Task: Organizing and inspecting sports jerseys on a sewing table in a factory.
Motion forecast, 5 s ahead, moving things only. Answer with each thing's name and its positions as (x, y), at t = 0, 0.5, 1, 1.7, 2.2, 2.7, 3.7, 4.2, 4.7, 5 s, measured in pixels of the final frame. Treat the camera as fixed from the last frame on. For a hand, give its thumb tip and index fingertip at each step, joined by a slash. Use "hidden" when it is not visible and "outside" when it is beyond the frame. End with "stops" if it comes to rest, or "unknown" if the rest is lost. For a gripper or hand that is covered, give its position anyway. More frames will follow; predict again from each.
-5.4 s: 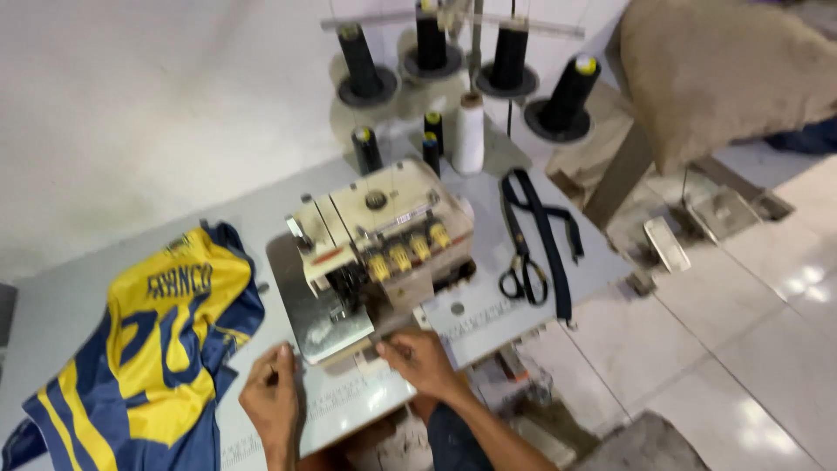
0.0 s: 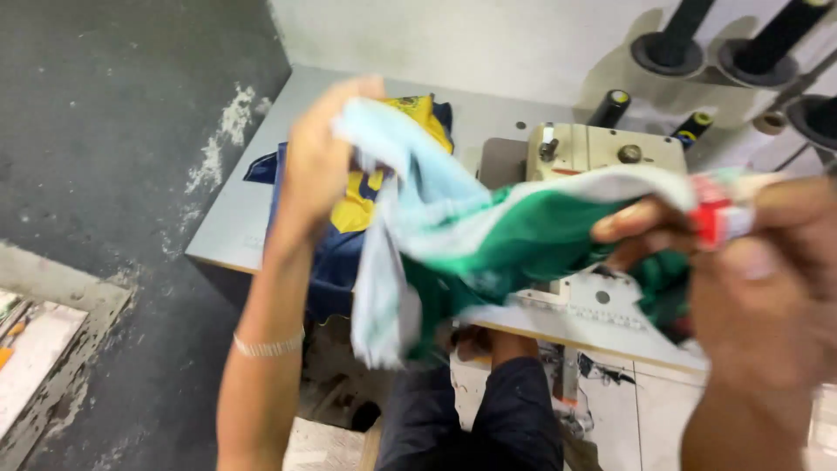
green and white horse-print jersey: (484, 242) (409, 192) (378, 177) (386, 196) (385, 192) (410, 267) (437, 261) (290, 136) (362, 214) (369, 245)
right hand: (727, 252)/(710, 226) (508, 284)/(500, 298) (471, 276)/(468, 283) (571, 289)/(563, 298) (553, 289)/(544, 299) (457, 285)/(448, 283) (542, 178)/(539, 167) (439, 157)/(427, 159) (464, 302)/(462, 293) (448, 199)/(468, 171)

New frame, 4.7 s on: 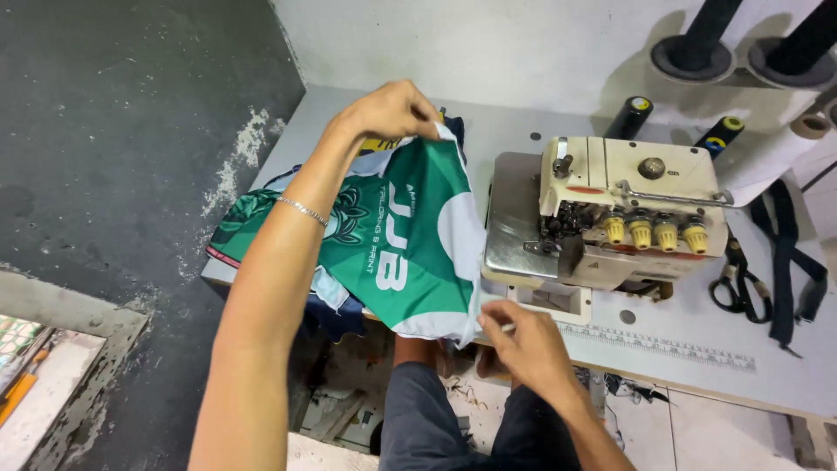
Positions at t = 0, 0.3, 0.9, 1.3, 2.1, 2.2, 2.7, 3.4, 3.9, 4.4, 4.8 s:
green and white horse-print jersey: (373, 229) (379, 261) (400, 251) (421, 255) (340, 226) (324, 232) (351, 262) (349, 255) (363, 252) (368, 247) (381, 230)
left hand: (439, 138)/(441, 136) (465, 193)/(461, 203) (351, 189)/(364, 178) (285, 204)/(305, 187) (18, 108)/(41, 82) (33, 83)/(50, 56) (446, 184)/(456, 146) (448, 139)/(451, 132) (469, 125)/(466, 134) (476, 113)/(480, 116) (385, 74)/(388, 77)
right hand: (479, 318)/(477, 308) (458, 212)/(478, 183) (543, 206)/(537, 197) (667, 228)/(672, 229) (646, 211)/(640, 200) (620, 188)/(609, 186) (472, 178)/(471, 177) (466, 211)/(469, 204) (490, 223)/(489, 221) (451, 263)/(457, 241) (518, 283)/(521, 270)

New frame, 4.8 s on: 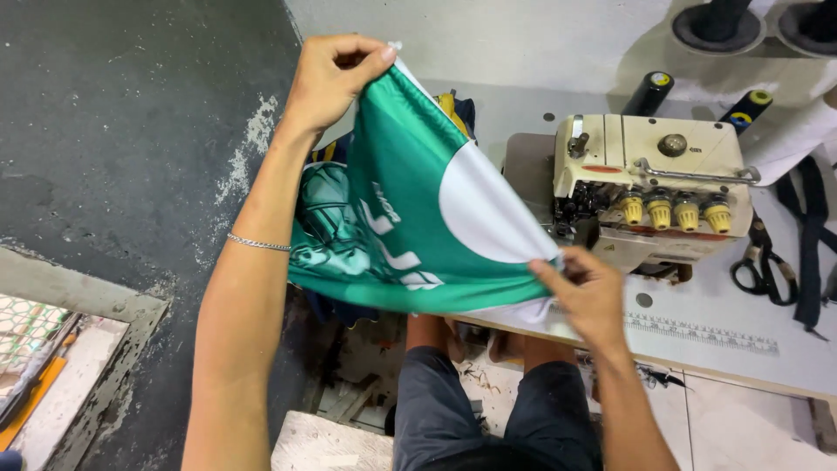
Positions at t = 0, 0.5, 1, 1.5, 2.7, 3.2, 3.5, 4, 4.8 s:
green and white horse-print jersey: (392, 216) (380, 236) (394, 159) (386, 229) (384, 224) (350, 223) (351, 232) (345, 229) (351, 223)
left hand: (396, 54)/(398, 59) (354, 103)/(355, 99) (502, 20)/outside (533, 175)/(537, 140) (504, 188)/(494, 141) (406, 132)/(397, 111) (436, 242)/(435, 227) (447, 227)/(443, 221) (384, 119)/(383, 117)
right hand: (532, 269)/(535, 256) (476, 307)/(477, 299) (493, 245)/(507, 227) (530, 272)/(553, 249) (529, 286)/(541, 279) (533, 283)/(536, 279) (540, 291)/(540, 288) (500, 300)/(500, 296) (425, 258)/(425, 256)

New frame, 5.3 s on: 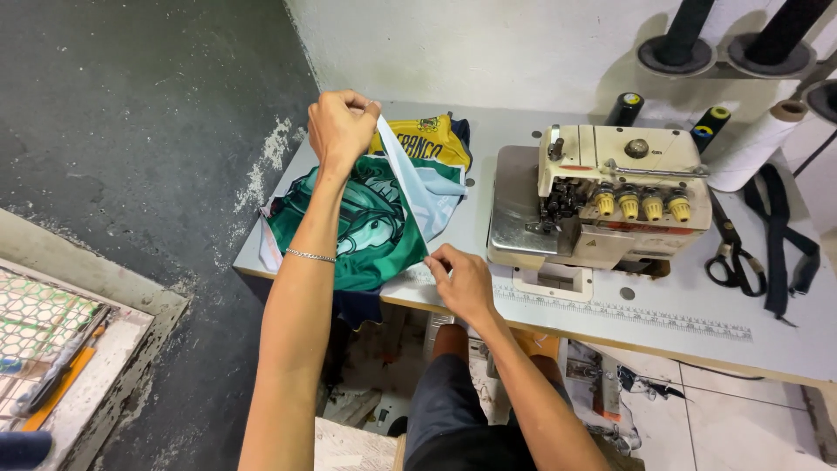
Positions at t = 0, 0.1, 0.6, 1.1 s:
green and white horse-print jersey: (364, 220) (361, 222) (399, 196) (399, 196)
left hand: (372, 107)/(373, 108) (369, 105)/(370, 105) (600, 263)/(599, 250) outside
right hand: (429, 260)/(429, 265) (429, 270)/(428, 274) (596, 266)/(587, 254) outside

